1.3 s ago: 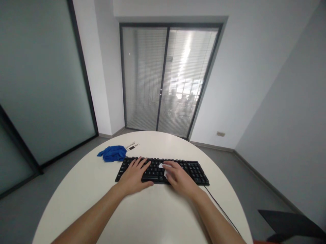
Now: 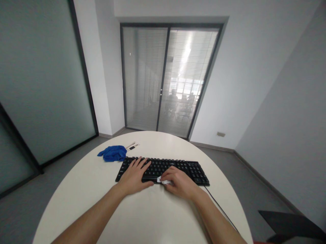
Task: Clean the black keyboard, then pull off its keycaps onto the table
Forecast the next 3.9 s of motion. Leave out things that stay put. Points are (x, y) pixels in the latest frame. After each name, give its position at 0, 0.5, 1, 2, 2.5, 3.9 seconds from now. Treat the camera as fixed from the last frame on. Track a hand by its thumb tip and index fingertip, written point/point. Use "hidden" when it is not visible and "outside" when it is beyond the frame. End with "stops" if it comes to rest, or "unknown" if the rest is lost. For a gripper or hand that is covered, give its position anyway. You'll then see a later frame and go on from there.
white cleaning wipe: (163, 180) (164, 171) (171, 164) (169, 167) (173, 163) (172, 161)
right hand: (168, 185)/(160, 184) (166, 173)/(162, 174) (172, 167)/(169, 162) (172, 168)/(168, 166) (176, 166)/(171, 161) (176, 164)/(170, 159)

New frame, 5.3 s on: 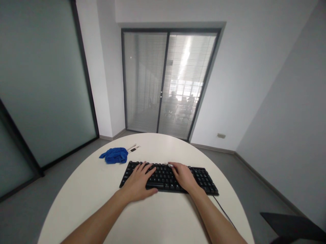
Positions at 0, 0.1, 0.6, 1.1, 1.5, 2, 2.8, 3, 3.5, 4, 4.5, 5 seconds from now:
white cleaning wipe: (171, 165) (171, 165) (170, 165) (171, 166) (169, 171) (166, 174) (165, 178) (166, 181) (161, 180) (169, 186) (163, 185) (162, 184)
right hand: (173, 166)/(168, 163) (173, 166)/(168, 164) (173, 168)/(167, 164) (173, 169)/(169, 165) (173, 174)/(167, 172) (170, 176)/(164, 174) (169, 179)/(163, 179) (170, 181)/(164, 182) (166, 183)/(160, 182) (170, 187)/(165, 187) (164, 190)/(159, 189) (164, 190)/(159, 187)

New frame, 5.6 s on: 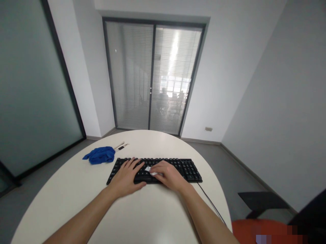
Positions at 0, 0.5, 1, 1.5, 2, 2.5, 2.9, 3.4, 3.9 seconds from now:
black keyboard: (154, 171) (155, 170) (157, 171) (158, 171) (159, 171) (160, 171) (160, 171) (161, 171) (164, 171)
white cleaning wipe: (151, 171) (151, 172) (150, 175) (152, 174) (156, 174) (147, 173) (147, 176) (149, 176) (146, 174)
left hand: (144, 182)/(145, 163) (144, 183)/(145, 163) (146, 183)/(146, 163) (149, 184)/(147, 163) (146, 182)/(140, 160) (146, 180)/(141, 161) (146, 181)/(142, 161) (143, 177)/(142, 162) (138, 172)/(141, 159)
right hand: (154, 176)/(149, 174) (154, 178)/(149, 176) (151, 178)/(148, 177) (152, 179)/(149, 178) (157, 178)/(154, 177) (151, 178)/(145, 176) (152, 181)/(145, 180) (151, 181)/(147, 181) (148, 179)/(143, 177)

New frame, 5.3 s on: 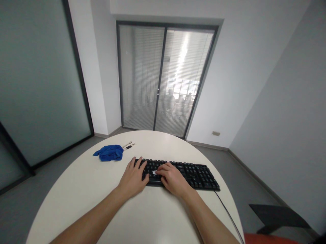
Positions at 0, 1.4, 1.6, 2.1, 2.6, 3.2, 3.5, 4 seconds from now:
white cleaning wipe: (155, 173) (163, 167) (164, 168) (167, 168) (173, 161) (174, 162) (171, 165) (175, 160)
right hand: (162, 177)/(154, 174) (171, 170)/(161, 167) (170, 171)/(161, 170) (174, 170)/(165, 170) (177, 165)/(169, 162) (179, 165)/(171, 162) (178, 167)/(170, 166) (179, 164)/(171, 159)

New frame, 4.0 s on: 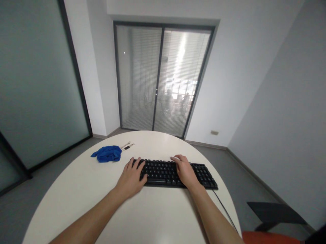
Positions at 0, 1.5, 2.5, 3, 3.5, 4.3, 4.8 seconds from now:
black keyboard: (170, 174) (173, 175) (175, 176) stops
white cleaning wipe: (174, 159) (166, 161) (163, 162) (161, 160) (158, 163) (154, 167) (152, 171)
left hand: (145, 174)/(145, 162) (149, 176)/(147, 163) (149, 178)/(149, 165) (149, 179)/(150, 165) (146, 177)/(150, 165) (146, 181)/(149, 166) (146, 181)/(149, 166)
right hand: (178, 164)/(169, 158) (170, 165)/(161, 161) (167, 166)/(159, 163) (163, 165)/(157, 160) (163, 168)/(156, 166) (163, 171)/(153, 164) (163, 176)/(152, 173)

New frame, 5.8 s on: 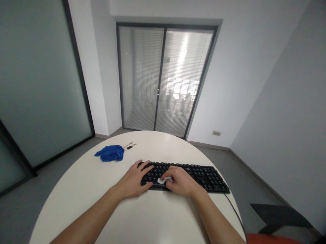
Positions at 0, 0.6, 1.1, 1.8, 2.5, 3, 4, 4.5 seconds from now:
white cleaning wipe: (163, 180) (161, 182) (160, 178) (154, 179) (156, 176) (158, 176) (155, 178) (151, 174)
left hand: (150, 184)/(153, 167) (150, 184)/(153, 167) (150, 184)/(154, 167) (151, 184)/(153, 167) (150, 184)/(153, 167) (149, 184)/(153, 164) (145, 173)/(152, 164) (141, 168)/(148, 161)
right hand: (170, 182)/(161, 181) (165, 182)/(155, 180) (162, 181)/(156, 179) (159, 181)/(153, 180) (158, 176)/(153, 175) (159, 175)/(155, 173) (156, 179)/(151, 179) (154, 176)/(148, 174)

